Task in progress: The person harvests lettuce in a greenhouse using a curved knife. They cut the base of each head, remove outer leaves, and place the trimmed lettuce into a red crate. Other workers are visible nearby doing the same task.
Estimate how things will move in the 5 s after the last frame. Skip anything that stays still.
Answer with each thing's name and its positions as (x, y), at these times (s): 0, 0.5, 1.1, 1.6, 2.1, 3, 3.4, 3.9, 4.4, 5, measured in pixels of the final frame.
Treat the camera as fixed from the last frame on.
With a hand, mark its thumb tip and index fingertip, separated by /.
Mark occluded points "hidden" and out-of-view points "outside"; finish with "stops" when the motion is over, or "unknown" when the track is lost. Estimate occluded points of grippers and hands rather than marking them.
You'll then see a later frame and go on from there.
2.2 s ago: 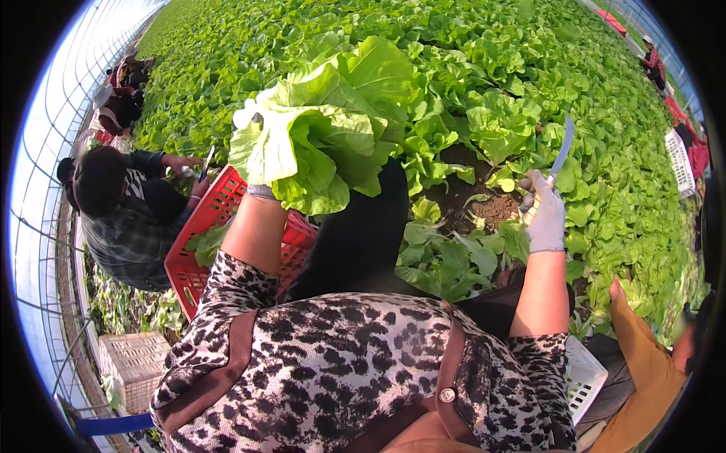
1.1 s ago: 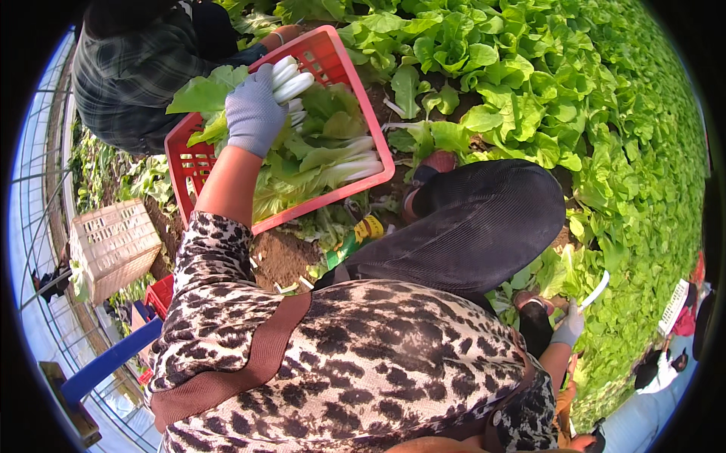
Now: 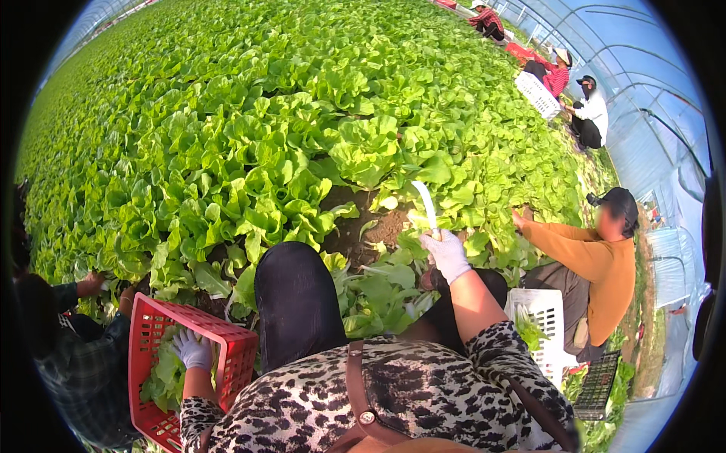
curved knife with wooden handle: (430, 213) (436, 224) (421, 250) (336, 223) (317, 227) (378, 186) (373, 193) (378, 205) (382, 208) (389, 201)
bunch of lettuce with white stems: hidden hidden hidden (277, 210) (274, 216) (346, 229) (350, 240) (347, 233) (339, 244) (341, 231)
left hand: (207, 337)/(188, 330) (198, 308)/(186, 299) (341, 215)/(348, 216) (294, 227)/(293, 222) (290, 233)/(289, 226) (339, 221)/(343, 217) (359, 230)/(367, 221) (356, 221)/(356, 221) (357, 227)/(360, 228) (334, 209)/(341, 209)
right hand: (421, 235)/(424, 237) (429, 250)/(429, 243) (425, 269)/(425, 267) (344, 234)/(348, 234) (324, 235)/(329, 236) (369, 207)/(375, 210) (369, 217)/(372, 214) (380, 225)/(385, 222) (385, 229)/(388, 230) (394, 220)/(395, 218)

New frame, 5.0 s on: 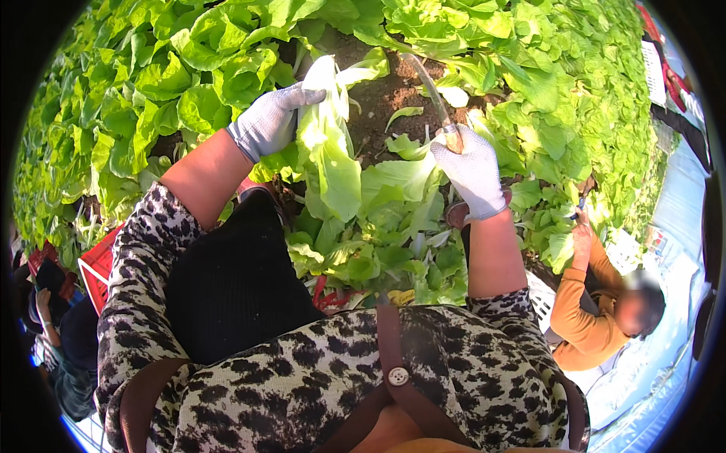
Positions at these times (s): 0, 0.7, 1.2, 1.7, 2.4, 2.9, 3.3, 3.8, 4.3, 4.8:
curved knife with wooden handle: (438, 104) (421, 82) (387, 111) (410, 136) (302, 135) (292, 131) (291, 127) (287, 118) (474, 125) (625, 212)
bunch of lettuce with white stems: (328, 138) (345, 176) (326, 188) (271, 105) (226, 161) (224, 160) (236, 163) (232, 161) (267, 151) (430, 298)
left hand: (322, 94)/(340, 90) (362, 165)/(378, 145) (338, 160)/(374, 156) (297, 75)/(318, 56) (252, 175)/(254, 161) (247, 173)/(249, 158) (249, 178)/(246, 167) (249, 180)/(246, 169) (260, 174)/(277, 141) (370, 260)/(408, 197)
right hand: (433, 144)/(437, 139) (394, 119)/(396, 120) (400, 152)/(412, 138) (403, 162)/(415, 163) (325, 155)/(330, 154) (313, 141)/(318, 142) (306, 146)/(315, 146) (299, 142)/(302, 145) (454, 183)/(467, 180) (538, 294)/(547, 242)

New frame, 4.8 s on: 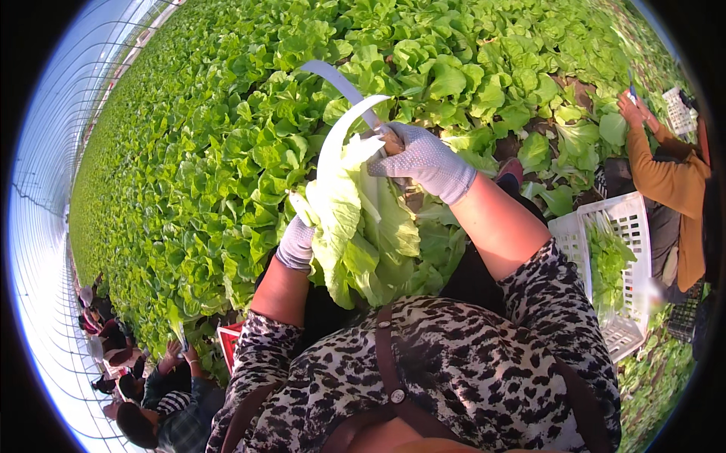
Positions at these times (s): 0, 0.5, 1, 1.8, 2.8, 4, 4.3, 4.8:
curved knife with wooden handle: (356, 100) (373, 107) (361, 138) (369, 138) (383, 106) (381, 137) (417, 153) (454, 198)
bunch of lettuce with white stems: (354, 221) (350, 236) (347, 238) (360, 258) (390, 241) (219, 412) (215, 402) (269, 373)
left hand: (315, 215)/(331, 189) (336, 228)/(345, 199) (339, 225)/(335, 208) (331, 235)/(336, 227) (372, 247)/(372, 221) (251, 335)/(242, 315) (225, 377)/(212, 375) (277, 336)/(267, 335)
right hand: (364, 168)/(361, 149) (392, 148)/(407, 138) (384, 154)/(398, 155) (400, 155)/(396, 148) (396, 146)/(401, 135) (391, 166)/(389, 164) (430, 181)/(433, 178) (462, 226)/(468, 222)

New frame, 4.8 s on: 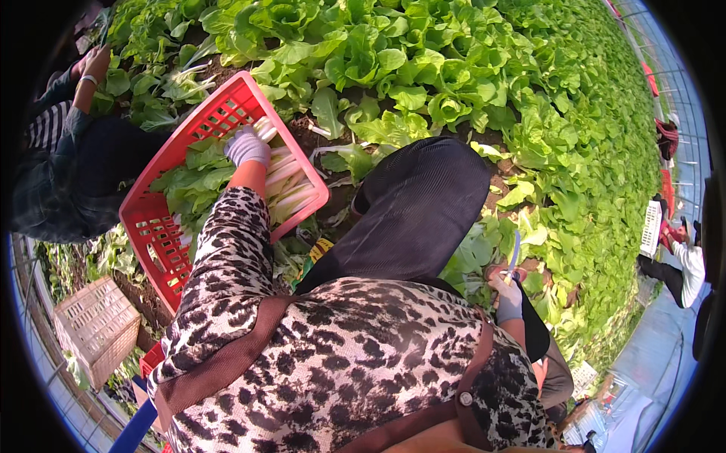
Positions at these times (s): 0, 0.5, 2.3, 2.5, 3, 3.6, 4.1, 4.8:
curved knife with wooden handle: (514, 258) (527, 251) (508, 250) (509, 250) (511, 251) (464, 124) (457, 117) (464, 117)
bunch of lettuce with white stems: (216, 170) (212, 155) stops
bunch of lettuce with white stems: hidden hidden hidden hidden hidden (425, 93) (429, 98) (425, 114)
left hand: (258, 142)/(248, 129) (261, 138)/(240, 119) (439, 145)/(443, 141) (444, 133)/(453, 126) (444, 186)/(445, 175) (426, 97)/(423, 94) (441, 91)/(431, 84) (426, 98)/(424, 96)
right hand: (497, 275)/(498, 276) (507, 270)/(506, 268) (501, 271)/(503, 269) (501, 270)/(503, 269) (501, 272)/(504, 274) (466, 144)/(471, 143) (460, 128)/(464, 130) (464, 133)/(466, 131)

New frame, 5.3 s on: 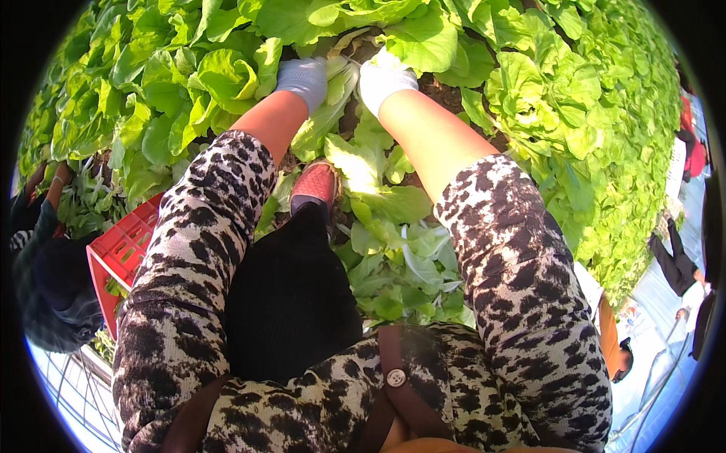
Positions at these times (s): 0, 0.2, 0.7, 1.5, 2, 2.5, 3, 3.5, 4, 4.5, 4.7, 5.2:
curved knife with wooden handle: (374, 52) (368, 74) (450, 137) (482, 162) (500, 173) (453, 157) (460, 104) (513, 144) (509, 148) (420, 144) (461, 157) (416, 137)
bunch of lettuce with white stems: (323, 96) (331, 107) (381, 184) (402, 225) (437, 218) (360, 118) (368, 143) (406, 190) (395, 187) (371, 221) (370, 210) (363, 192)
left hand: (315, 75)/(315, 70) (316, 88)/(319, 80) (396, 146)/(413, 136) (443, 217)/(442, 190) (416, 233)/(442, 151) (366, 107)/(343, 101) (371, 170)/(378, 148) (410, 207)/(430, 184) (415, 207)/(418, 186) (403, 195)/(422, 199) (400, 186)/(417, 186) (406, 178)/(411, 154)
right hand: (369, 64)/(376, 65) (385, 90)/(385, 89) (443, 182)/(462, 162) (448, 201)/(454, 196) (463, 230)/(478, 213) (445, 191)/(458, 184) (433, 136)/(436, 128) (462, 176)/(469, 174) (466, 165)/(462, 164) (437, 192)/(450, 175) (445, 183)/(449, 183) (404, 177)/(401, 173)

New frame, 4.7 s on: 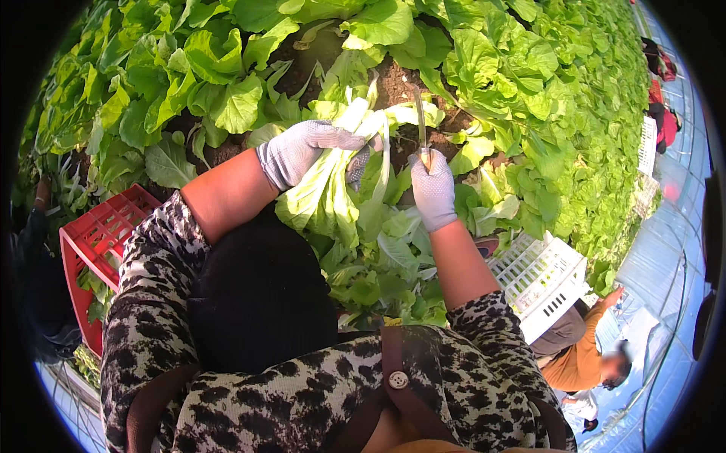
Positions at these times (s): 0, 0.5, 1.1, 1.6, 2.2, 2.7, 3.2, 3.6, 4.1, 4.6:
curved knife with wooden handle: (421, 127) (374, 104) (277, 86) (257, 85) (458, 89) (633, 261) (627, 246) (635, 239) (620, 230) (610, 222)
bunch of lettuce with white stems: (332, 170) (325, 157) (192, 107) (187, 123) (291, 109) (477, 323) (519, 302) (506, 249) (498, 321) (508, 283)
left hand: (359, 141)/(377, 145) (366, 138)/(370, 120) (231, 92)/(216, 93) (220, 113)/(215, 111) (283, 128)/(279, 109) (496, 304)/(508, 265) (524, 297)/(542, 282) (535, 231)/(546, 195) (512, 348)/(542, 285) (515, 283)/(538, 263)
right hand: (407, 152)/(412, 154) (364, 142)/(362, 141) (281, 109)/(289, 101) (262, 96)/(269, 99) (410, 136)/(425, 132) (573, 306)/(580, 270) (582, 272)/(585, 259) (595, 263)/(600, 261) (569, 275)/(575, 247) (568, 256)/(571, 256)

